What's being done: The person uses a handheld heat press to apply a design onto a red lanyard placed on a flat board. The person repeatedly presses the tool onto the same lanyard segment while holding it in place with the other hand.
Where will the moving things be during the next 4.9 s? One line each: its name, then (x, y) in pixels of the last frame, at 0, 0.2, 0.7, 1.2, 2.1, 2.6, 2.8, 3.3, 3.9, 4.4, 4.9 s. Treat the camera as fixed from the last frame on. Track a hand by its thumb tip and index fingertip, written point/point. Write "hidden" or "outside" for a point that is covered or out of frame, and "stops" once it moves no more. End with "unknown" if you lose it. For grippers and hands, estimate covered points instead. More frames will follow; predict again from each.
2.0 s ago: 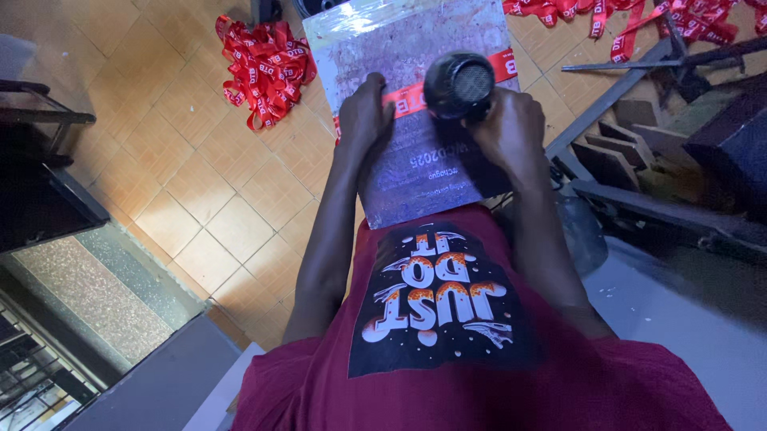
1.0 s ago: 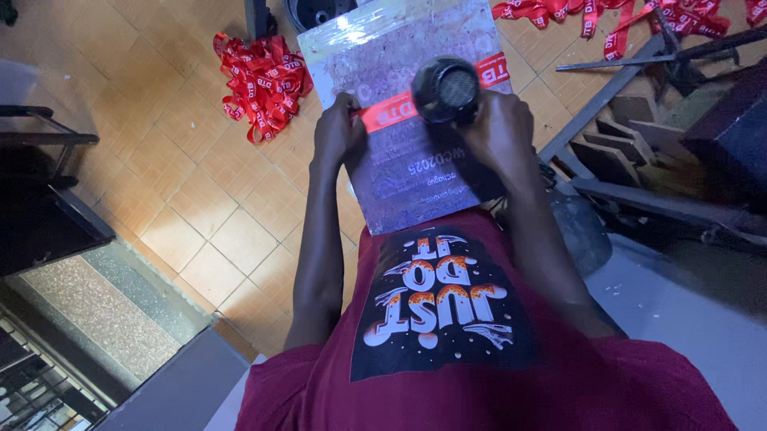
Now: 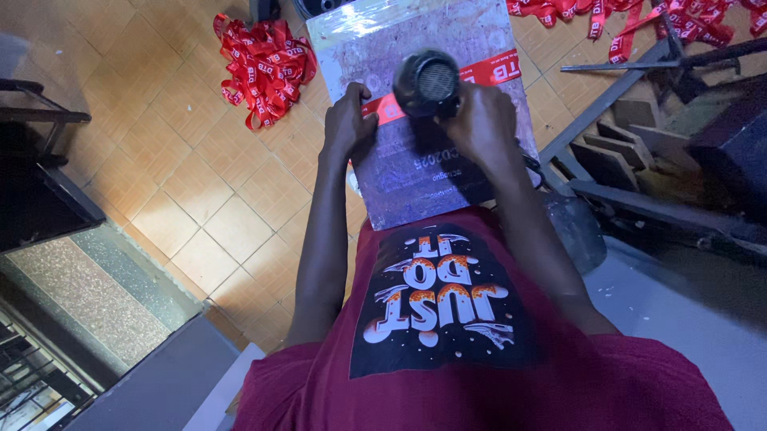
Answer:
black handheld hair dryer: (427, 85) (402, 101) (429, 102) (476, 82) (431, 101) (454, 81) (426, 89) (445, 94) (464, 92) (458, 99) (476, 89)
left hand: (376, 116)/(367, 96) (377, 114)/(367, 97) (370, 113)/(370, 103) (403, 104)/(395, 86) (368, 115)/(361, 100) (373, 114)/(364, 96) (373, 111)/(365, 95) (375, 107)/(371, 94) (382, 112)/(374, 94) (410, 97)/(398, 79) (396, 113)/(390, 95)
right hand: (438, 115)/(449, 105) (421, 127)/(431, 118) (441, 130)/(452, 124) (473, 112)/(498, 104) (442, 124)/(454, 120) (458, 110)/(475, 103) (435, 117)/(448, 108) (450, 125)/(471, 117) (464, 124)/(482, 113) (463, 128)/(479, 126) (476, 122)/(497, 111)

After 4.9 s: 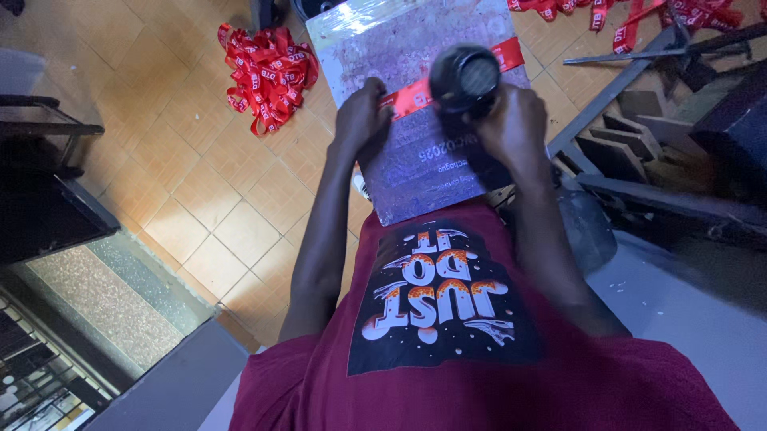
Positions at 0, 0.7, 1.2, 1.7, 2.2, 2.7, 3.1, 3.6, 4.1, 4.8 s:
black handheld hair dryer: (464, 80) (444, 82) (467, 77) (451, 88) (435, 91) (491, 67) (495, 66) (446, 88) (428, 96) (433, 101)
left hand: (389, 109)/(382, 92) (387, 109)/(385, 84) (391, 112)/(384, 85) (389, 107)/(385, 82) (388, 109)/(383, 84) (400, 106)/(395, 80) (382, 108)/(378, 87) (391, 108)/(387, 84) (386, 111)/(377, 86) (385, 112)/(375, 88)
right hand: (466, 114)/(486, 102) (446, 109)/(469, 106) (472, 111)/(489, 103) (460, 122)/(476, 109) (444, 119)/(458, 109) (487, 104)/(512, 95) (495, 104)/(513, 94) (454, 116)/(468, 107) (442, 128)/(453, 115) (447, 130)/(458, 120)

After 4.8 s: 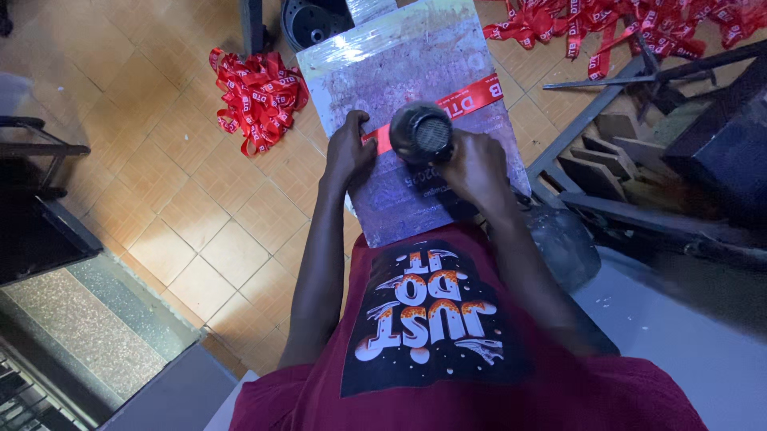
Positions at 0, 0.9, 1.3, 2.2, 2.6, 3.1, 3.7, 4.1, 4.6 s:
black handheld hair dryer: (421, 133) (479, 108) (446, 123) (469, 107) (421, 121) (456, 121) (492, 100) (447, 118) (464, 107)
left hand: (375, 141)/(365, 118) (353, 150)/(347, 132) (394, 131)/(389, 109) (383, 136)/(375, 117) (382, 135)/(375, 118) (383, 133)/(374, 118) (407, 118)/(398, 111) (387, 132)/(375, 114) (384, 132)/(376, 114)
right hand: (435, 160)/(444, 150) (489, 137)/(497, 139) (452, 156)/(467, 145) (476, 135)/(489, 131) (431, 147)/(444, 139) (463, 151)/(475, 143) (484, 136)/(507, 131) (451, 160)/(471, 139) (468, 138)/(484, 130)

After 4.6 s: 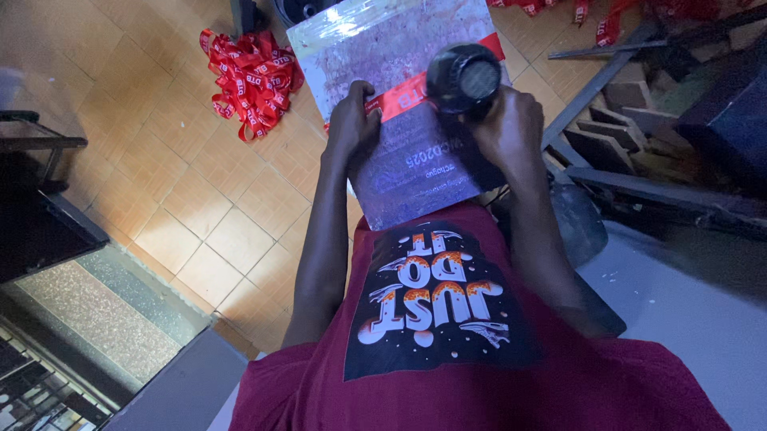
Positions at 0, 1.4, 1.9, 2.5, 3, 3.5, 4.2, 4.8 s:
black handheld hair dryer: (463, 80) (436, 81) (468, 71) (481, 71) (463, 80) (425, 95) (428, 87) (440, 88)
left hand: (379, 111)/(371, 92) (375, 115)/(369, 96) (387, 107)/(381, 89) (357, 121)/(352, 103) (380, 111)/(371, 87) (384, 110)/(371, 88) (382, 109)/(371, 91) (382, 110)/(374, 94)
right hand: (467, 113)/(484, 104) (437, 113)/(461, 102) (466, 103)/(487, 97) (478, 108)/(501, 98) (469, 116)/(487, 105) (436, 124)/(448, 112) (443, 112)/(457, 107) (451, 112)/(469, 111)

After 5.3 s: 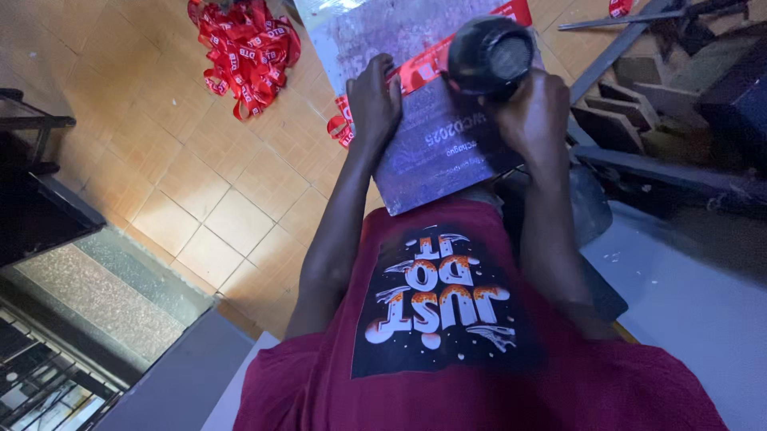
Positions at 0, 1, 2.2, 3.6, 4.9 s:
black handheld hair dryer: (490, 57) (485, 52) (449, 63) (491, 48) (493, 50)
left hand: (396, 79)/(392, 61) (374, 92)/(371, 66) (374, 86)/(371, 84) (377, 86)/(371, 69) (378, 79)/(376, 70)
right hand: (479, 98)/(509, 67) (478, 91)/(502, 80) (472, 94)/(475, 87) (490, 86)/(513, 78) (493, 88)/(514, 85)

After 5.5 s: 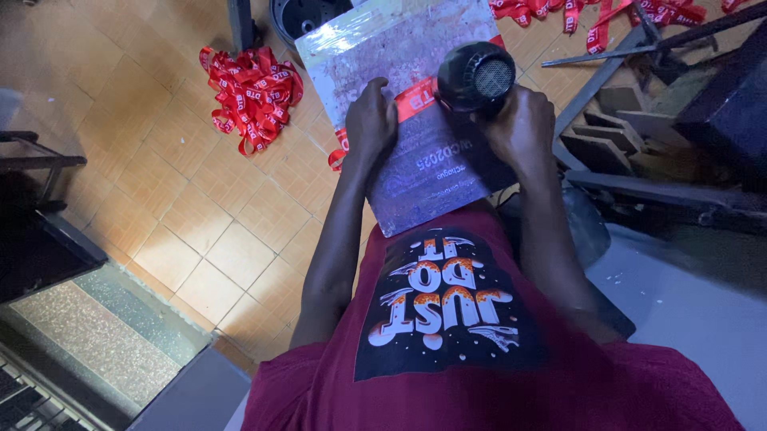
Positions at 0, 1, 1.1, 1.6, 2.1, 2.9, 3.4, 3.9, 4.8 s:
black handheld hair dryer: (476, 79) (450, 94) (466, 85) (438, 96) (459, 74) (441, 95) (457, 79) (492, 63) (456, 87)
left hand: (392, 102)/(387, 80) (392, 102)/(390, 83) (390, 103)/(387, 86) (388, 104)/(386, 89) (387, 106)/(382, 84) (388, 105)/(381, 82) (388, 113)/(384, 89) (360, 131)/(357, 125) (393, 116)/(384, 108)
right hand: (479, 114)/(497, 105) (452, 124)/(476, 118) (469, 117)/(490, 107) (450, 125)/(465, 117) (458, 106)/(479, 99) (447, 128)/(465, 116) (458, 114)/(480, 104) (488, 100)/(509, 92) (463, 118)/(480, 109)

